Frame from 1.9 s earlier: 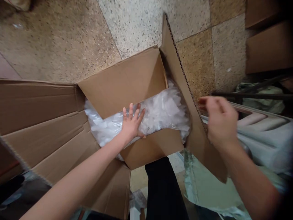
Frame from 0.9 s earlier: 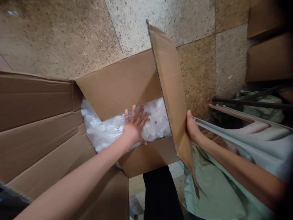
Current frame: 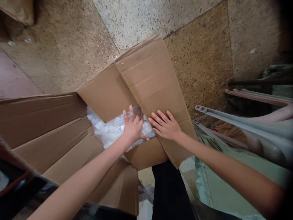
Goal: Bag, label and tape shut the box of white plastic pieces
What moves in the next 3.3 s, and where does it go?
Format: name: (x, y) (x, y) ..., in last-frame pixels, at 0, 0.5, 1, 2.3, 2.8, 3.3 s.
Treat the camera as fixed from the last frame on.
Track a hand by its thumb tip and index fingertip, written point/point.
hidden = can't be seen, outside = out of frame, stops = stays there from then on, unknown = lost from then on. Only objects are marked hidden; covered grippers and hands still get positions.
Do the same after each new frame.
brown cardboard box: (133, 119) (127, 124) (124, 122) (140, 106) (140, 107) (146, 110)
left hand: (148, 140)/(144, 113) (90, 170)/(88, 150) (116, 188)/(105, 179) (157, 137)/(146, 136) (156, 135)/(164, 122) (156, 132)/(160, 117)
right hand: (153, 129)/(149, 120) (154, 129)/(150, 120) (156, 128)/(151, 119) (155, 128)/(150, 120) (156, 128)/(152, 119) (166, 116)/(174, 107)

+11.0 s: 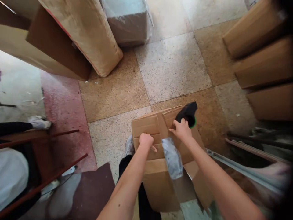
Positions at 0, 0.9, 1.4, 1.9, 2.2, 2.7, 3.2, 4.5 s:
brown cardboard box: (165, 156) (163, 140) (161, 134) (162, 131) (163, 133) (164, 131) (161, 132) (161, 131)
left hand: (158, 153)/(150, 144) (156, 152)/(151, 148) (159, 151)/(153, 148) (160, 148)/(154, 145) (161, 147)/(155, 143) (162, 146)/(153, 143) (177, 163)/(175, 155) (181, 189)/(179, 179)

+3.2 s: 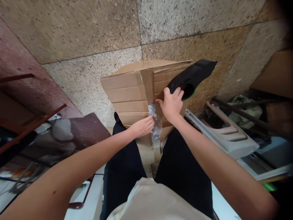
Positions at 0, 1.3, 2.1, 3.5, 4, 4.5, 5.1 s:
brown cardboard box: (144, 99) (145, 96) (144, 95) (143, 94) (148, 93) (148, 94) (146, 95)
black tape dispenser with green roll holder: (191, 79) (192, 77) (191, 75) (184, 77) (191, 79) (195, 83) (190, 76)
left hand: (153, 132)/(154, 123) (152, 144)/(152, 138) (158, 136)/(167, 130) (161, 134)/(167, 133) (155, 126)/(164, 123) (165, 116)/(149, 96) (160, 116)/(149, 96)
right hand: (157, 97)/(167, 92) (157, 97)/(165, 90) (155, 98)/(165, 91) (156, 102)/(164, 91) (164, 105)/(169, 95) (170, 110)/(177, 98) (157, 102)/(165, 94)

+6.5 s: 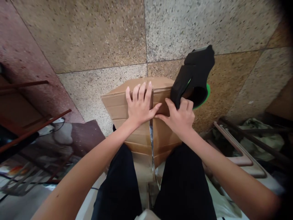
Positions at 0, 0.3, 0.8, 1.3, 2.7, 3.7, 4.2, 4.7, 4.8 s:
brown cardboard box: (147, 119) (151, 118) (152, 120) (144, 111) (142, 101) (142, 107) (138, 98) (141, 101) (142, 102)
black tape dispenser with green roll holder: (193, 78) (226, 54) (193, 64) (203, 64) (167, 113) (151, 119) (149, 117) stops
left hand: (161, 106)/(149, 84) (160, 106)/(158, 90) (155, 106)/(153, 93) (153, 107)/(153, 93) (148, 107)/(140, 96) (141, 99)/(141, 104) (152, 69)/(138, 88) (171, 82)/(146, 90) (171, 84)/(147, 89)
right hand: (157, 115)/(165, 100) (199, 87)/(198, 83) (191, 74)/(182, 78) (196, 76)/(188, 78) (178, 118)/(175, 117) (146, 125)/(150, 124) (144, 122)/(147, 122) stops

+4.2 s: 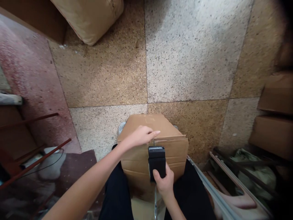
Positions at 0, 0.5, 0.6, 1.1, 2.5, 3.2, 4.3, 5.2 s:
black tape dispenser with green roll holder: (157, 163) (157, 163) (156, 162) (158, 155) (156, 154) (156, 175) (155, 186) (153, 183)
left hand: (160, 133)/(150, 143) (172, 140)/(155, 144) (172, 140)/(156, 142) (166, 130)/(157, 134) (162, 131)/(155, 123) (172, 135)/(159, 135) (170, 141)/(164, 132) (171, 142)/(163, 132)
right hand: (153, 169)/(155, 166) (153, 169)/(155, 167) (153, 169)/(155, 167) (157, 158)/(157, 161) (154, 155)/(154, 162) (154, 176)/(156, 179) (153, 191)/(155, 193) (151, 188)/(154, 191)

